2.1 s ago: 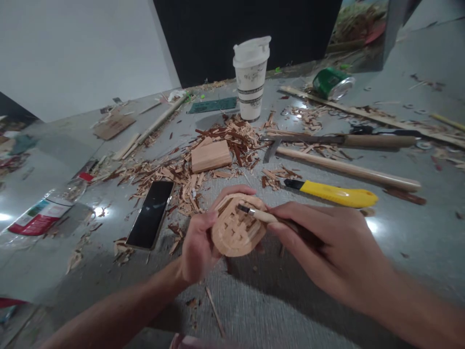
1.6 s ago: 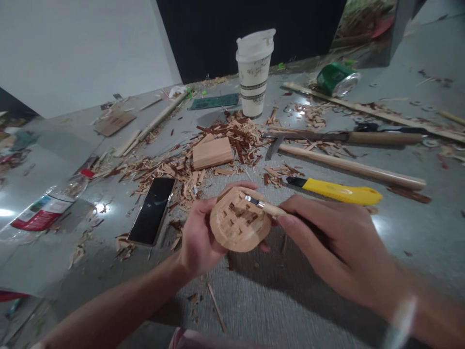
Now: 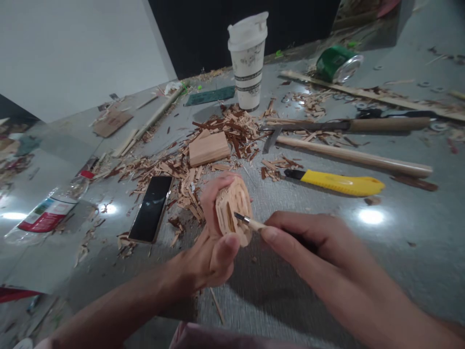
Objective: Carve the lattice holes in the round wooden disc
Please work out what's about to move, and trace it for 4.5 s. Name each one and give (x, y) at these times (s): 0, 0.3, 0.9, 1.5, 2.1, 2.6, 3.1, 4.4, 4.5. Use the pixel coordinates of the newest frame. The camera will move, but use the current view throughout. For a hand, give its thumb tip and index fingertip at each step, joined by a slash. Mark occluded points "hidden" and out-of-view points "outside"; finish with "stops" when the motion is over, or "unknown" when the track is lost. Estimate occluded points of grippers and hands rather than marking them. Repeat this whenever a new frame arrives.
round carved wooden disc: (234, 211) (232, 213) (240, 221) (239, 222) (238, 227) (237, 229) (233, 231) (237, 239) (236, 239)
small wooden-handled carving chisel: (264, 230) (258, 229) (274, 217) (272, 217) (267, 223) (268, 222) (277, 219) (281, 223) (281, 225)
left hand: (225, 233)/(235, 200) (231, 232)/(246, 186) (215, 205)/(240, 188) (215, 203)/(241, 189) (229, 215)/(249, 196) (229, 211)/(254, 204) (213, 207)/(253, 204) (218, 215)/(262, 214) (219, 216)/(262, 213)
right hand: (257, 229)/(271, 266) (256, 222)/(266, 267) (279, 229)/(276, 229) (279, 224)/(272, 224) (286, 232)/(286, 250) (266, 225)/(293, 251) (267, 221)/(287, 244) (272, 227)/(304, 247) (271, 226)/(302, 248)

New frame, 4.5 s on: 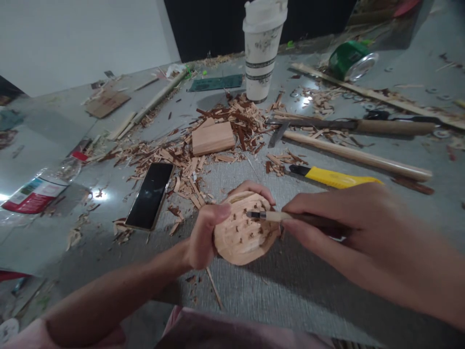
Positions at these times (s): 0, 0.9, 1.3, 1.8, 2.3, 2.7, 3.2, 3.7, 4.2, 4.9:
round carved wooden disc: (246, 229) (246, 220) (247, 218) (248, 217) (248, 218) (250, 224) (248, 232) (249, 237) (234, 211) (238, 214)
small wooden-handled carving chisel: (289, 218) (283, 219) (281, 218) (280, 221) (279, 221) (279, 225) (277, 224) (278, 226) (283, 216) (276, 220)
left hand: (232, 205)/(271, 204) (239, 195)/(275, 192) (245, 198)/(271, 192) (247, 195)/(268, 196) (250, 195)/(262, 199) (251, 198)/(277, 201) (242, 202)/(281, 204) (244, 202)/(276, 210) (222, 189)/(257, 187) (228, 193)/(261, 192)
right hand: (280, 218)/(308, 241) (280, 223)/(289, 239) (278, 226)/(288, 236) (282, 227)/(295, 242) (284, 228)/(297, 242) (281, 230)/(294, 248) (272, 231)/(298, 249) (277, 232)/(295, 247) (272, 226)/(306, 251) (272, 227)/(292, 245)

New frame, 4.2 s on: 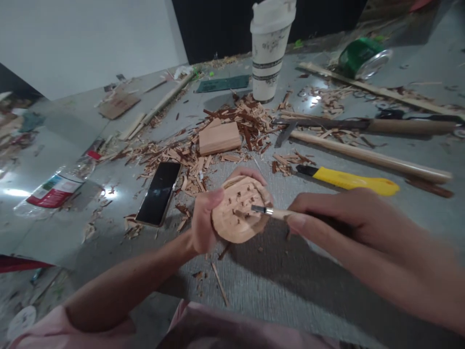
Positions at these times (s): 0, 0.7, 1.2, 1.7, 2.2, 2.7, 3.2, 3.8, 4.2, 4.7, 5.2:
round carved wooden disc: (240, 208) (244, 212) (240, 214) (241, 212) (243, 214) (240, 212) (237, 207) (242, 211) (244, 214) (235, 219) (231, 205)
small wooden-handled carving chisel: (289, 215) (282, 219) (282, 223) (288, 213) (287, 217) (283, 214) (289, 210) (287, 213) (283, 217) (277, 219) (284, 207)
left hand: (230, 186)/(263, 186) (235, 191)/(267, 191) (226, 184)/(272, 197) (229, 183)/(269, 193) (238, 189)/(268, 196) (230, 188)/(263, 195) (231, 187)/(261, 184) (240, 201)/(263, 191) (250, 209)/(264, 195) (228, 208)/(256, 190) (226, 199)/(245, 178)
right hand: (278, 224)/(312, 250) (278, 226)/(298, 244) (285, 227)/(297, 236) (291, 219)/(297, 226) (290, 222)/(296, 233) (278, 215)/(305, 241) (283, 209)/(313, 240) (280, 212)/(300, 237) (282, 216)/(287, 236) (273, 220)/(272, 232) (280, 210)/(282, 216)

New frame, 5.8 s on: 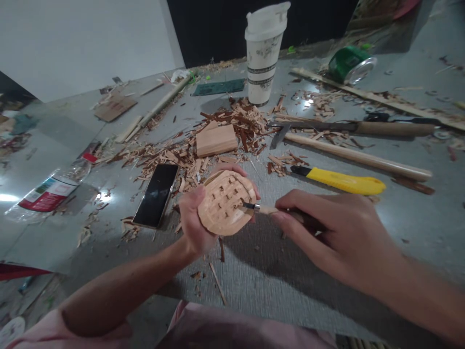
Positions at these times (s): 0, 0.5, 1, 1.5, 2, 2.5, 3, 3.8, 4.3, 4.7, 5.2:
round carved wooden disc: (226, 203) (235, 206) (240, 206) (237, 205) (234, 203) (237, 204) (241, 213) (241, 216) (240, 215) (239, 222) (239, 224)
small wooden-handled carving chisel: (280, 212) (273, 217) (271, 221) (271, 219) (275, 221) (268, 222) (267, 228) (265, 232) (265, 234) stops
left hand: (212, 179)/(247, 176) (227, 192)/(254, 183) (238, 189)/(256, 191) (231, 181)/(256, 188) (226, 177)/(252, 184) (228, 177)/(253, 185) (237, 185)/(263, 198) (237, 188)/(267, 203) (236, 190)/(265, 200) (238, 192)/(273, 212) (235, 191)/(274, 212)
right hand: (275, 213)/(281, 221) (269, 221)/(274, 228) (270, 224)/(282, 238) (267, 223)/(280, 232) (273, 225)/(277, 228) (267, 226)/(275, 235) (267, 230)/(274, 240) (267, 237)/(270, 244) (262, 233)/(270, 248) (270, 239)/(275, 251) (264, 243)/(266, 244)

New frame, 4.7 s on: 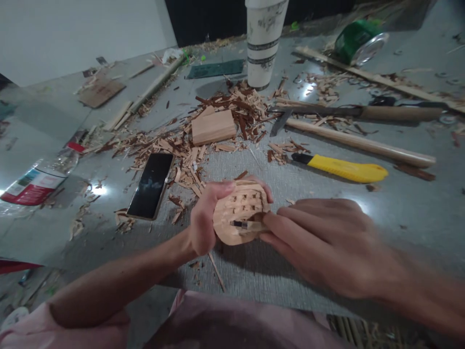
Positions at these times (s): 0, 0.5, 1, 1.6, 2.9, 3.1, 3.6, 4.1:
round carved wooden disc: (240, 211) (240, 213) (240, 212) (241, 208) (241, 210) (240, 209) (241, 202) (241, 201)
small wooden-handled carving chisel: (264, 227) (267, 226) (271, 222) (274, 219) (270, 222) (270, 223) (273, 220) (273, 218)
left hand: (238, 179)/(275, 200) (236, 178)/(276, 200) (237, 177)/(281, 186) (233, 172)/(274, 189) (234, 178)/(281, 183) (236, 175)/(281, 184) (230, 172)/(267, 185) (233, 172)/(271, 180)
right hand: (271, 228)/(275, 239) (265, 232)/(267, 233) (267, 226)/(269, 230) (271, 221)/(276, 226) (261, 224)/(274, 236) (266, 227)/(276, 239) (272, 222)/(285, 229) (273, 222)/(285, 230)

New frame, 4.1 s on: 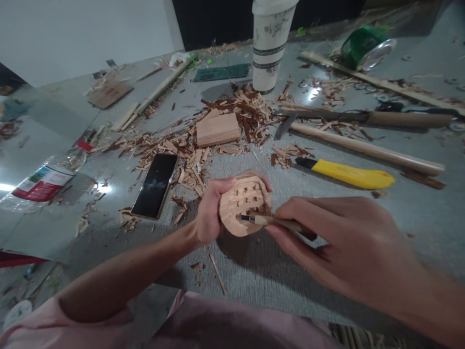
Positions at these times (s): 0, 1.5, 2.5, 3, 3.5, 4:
round carved wooden disc: (244, 205) (240, 185) (238, 190) (237, 189) (237, 190) (232, 196)
small wooden-handled carving chisel: (275, 222) (280, 212) (273, 216) (272, 216) (272, 216) (266, 222)
left hand: (237, 176)/(275, 184) (225, 173)/(262, 159) (221, 167)/(255, 165) (222, 165)/(253, 164) (224, 165)/(252, 163) (215, 171)/(247, 173)
right hand: (275, 226)/(288, 235) (281, 217)/(287, 225) (278, 218)/(282, 224) (280, 219)/(282, 226) (278, 217)/(283, 225) (266, 225)/(273, 239)

